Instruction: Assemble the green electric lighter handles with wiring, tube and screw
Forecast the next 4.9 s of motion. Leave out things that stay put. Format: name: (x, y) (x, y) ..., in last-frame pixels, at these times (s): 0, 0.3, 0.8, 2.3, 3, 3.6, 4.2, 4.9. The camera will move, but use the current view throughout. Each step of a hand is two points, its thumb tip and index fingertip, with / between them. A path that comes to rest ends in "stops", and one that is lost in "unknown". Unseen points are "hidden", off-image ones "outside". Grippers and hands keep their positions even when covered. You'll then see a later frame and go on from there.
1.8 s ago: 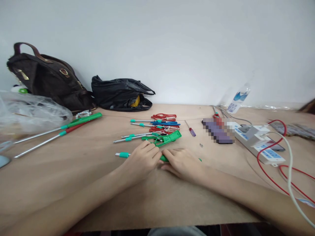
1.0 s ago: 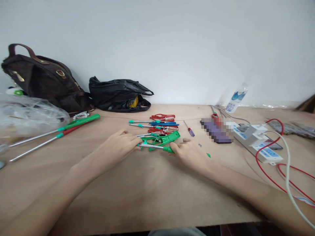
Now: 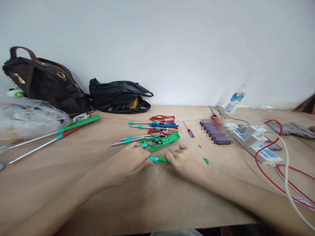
green long-neck lighter: (162, 160) (162, 163) (161, 165) (169, 164) (170, 162) stops
small purple-handled screwdriver: (190, 131) (190, 131) (190, 131) (190, 131) (190, 131) (190, 131) (190, 131) (198, 128)
left hand: (155, 161)/(152, 161) (157, 161)/(151, 167) (156, 162)/(153, 170) (166, 164)/(166, 166) (167, 164)/(169, 165) stops
right hand: (167, 159)/(171, 162) (166, 165)/(170, 165) (163, 169)/(168, 166) (169, 168)/(171, 161) (200, 145)/(199, 146) (179, 156)/(182, 158) (182, 152)/(183, 155) (206, 117)/(205, 119)

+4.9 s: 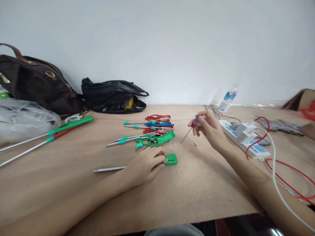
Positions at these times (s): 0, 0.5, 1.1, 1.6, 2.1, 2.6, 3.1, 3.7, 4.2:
small purple-handled screwdriver: (192, 127) (182, 139) (177, 145) stops
right hand: (199, 116)/(198, 117) (188, 130)/(185, 130) (170, 138)/(176, 141) (177, 139)/(177, 138) (173, 138)/(178, 138) (174, 139)/(179, 139) (176, 140)/(179, 143) (175, 141)/(176, 143) (175, 141)/(184, 142)

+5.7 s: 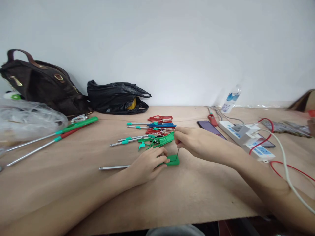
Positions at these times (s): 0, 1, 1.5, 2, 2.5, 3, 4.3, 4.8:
green long-neck lighter: (169, 161) (169, 161) (169, 161) (169, 161) (168, 160) (168, 168) (170, 173) (154, 174)
small purple-handled screwdriver: (179, 147) (179, 146) (179, 147) (179, 148) (194, 114) (186, 134) hidden hidden
left hand: (166, 164)/(167, 165) (166, 164)/(167, 165) (166, 163)/(167, 166) (166, 164)/(167, 166) (165, 165)/(167, 165) (165, 173)/(170, 174) (167, 179)/(173, 177) (155, 148)/(156, 151)
right hand: (179, 144)/(178, 146) (179, 142)/(179, 143) (176, 143)/(181, 141) (180, 144)/(179, 144) (193, 114)/(192, 115) (188, 133)/(185, 132) (177, 143)/(172, 138) (178, 140)/(175, 134)

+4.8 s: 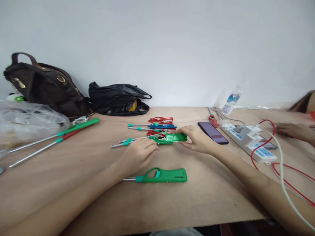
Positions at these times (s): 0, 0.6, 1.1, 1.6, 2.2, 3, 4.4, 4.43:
green handle half shell: (170, 138) (170, 141) (174, 133) (174, 129) (175, 128) (164, 144) stops
green handle half shell: (165, 143) (164, 142) (163, 141) (162, 140) (165, 152) (163, 156) stops
metal tube with wiring and igniter: (134, 140) (134, 140) (134, 140) (134, 140) (134, 140) (138, 140) (145, 127) (145, 126)
left hand: (156, 150)/(158, 152) (152, 144)/(152, 141) (151, 146)/(151, 147) (153, 138)/(151, 143) (157, 149)/(155, 153) (153, 149)/(151, 153) (139, 128)/(141, 128) (139, 128)/(141, 128)
right hand: (180, 142)/(176, 135) (180, 147)/(176, 142) (184, 138)/(181, 134) (183, 134)/(182, 133) (184, 132)/(182, 131) (173, 145)/(172, 145) (171, 139)/(169, 138) (171, 139)/(168, 137)

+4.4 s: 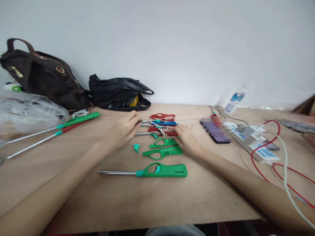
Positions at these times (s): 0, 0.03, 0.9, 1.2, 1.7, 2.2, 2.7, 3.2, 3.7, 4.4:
metal tube with wiring and igniter: (147, 123) (147, 122) (149, 121) (150, 137) (149, 146) (147, 149) stops
left hand: (140, 123)/(142, 124) (140, 123)/(143, 124) (141, 124)/(144, 123) (144, 138)/(146, 139) (148, 146)/(147, 150) (142, 148)/(139, 153) (141, 152)/(142, 156) (140, 150)/(146, 153) stops
right hand: (173, 136)/(170, 135) (172, 136)/(169, 134) (169, 142)/(170, 145) (176, 136)/(171, 137) (177, 140)/(174, 142) (173, 148)/(170, 148) (173, 150)/(169, 150) stops

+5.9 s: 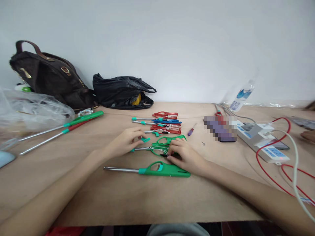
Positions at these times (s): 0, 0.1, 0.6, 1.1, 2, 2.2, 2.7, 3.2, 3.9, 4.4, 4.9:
small teal trigger: (146, 140) (148, 142) (151, 144) (153, 146) (158, 148) (160, 148) (158, 147) (160, 147) (162, 149) stops
left hand: (144, 140)/(147, 141) (147, 143)/(149, 144) (156, 148)/(155, 148) (158, 146)/(158, 144) (157, 149)/(153, 153) (159, 150)/(154, 155) (158, 145)/(157, 146) (161, 147)/(156, 148) (159, 148)/(158, 149) (163, 150)/(157, 150) (164, 147)/(158, 150)
right hand: (168, 157)/(170, 159) (169, 156)/(170, 158) (169, 154)/(170, 156) (170, 150)/(170, 152) (171, 148)/(171, 151) stops

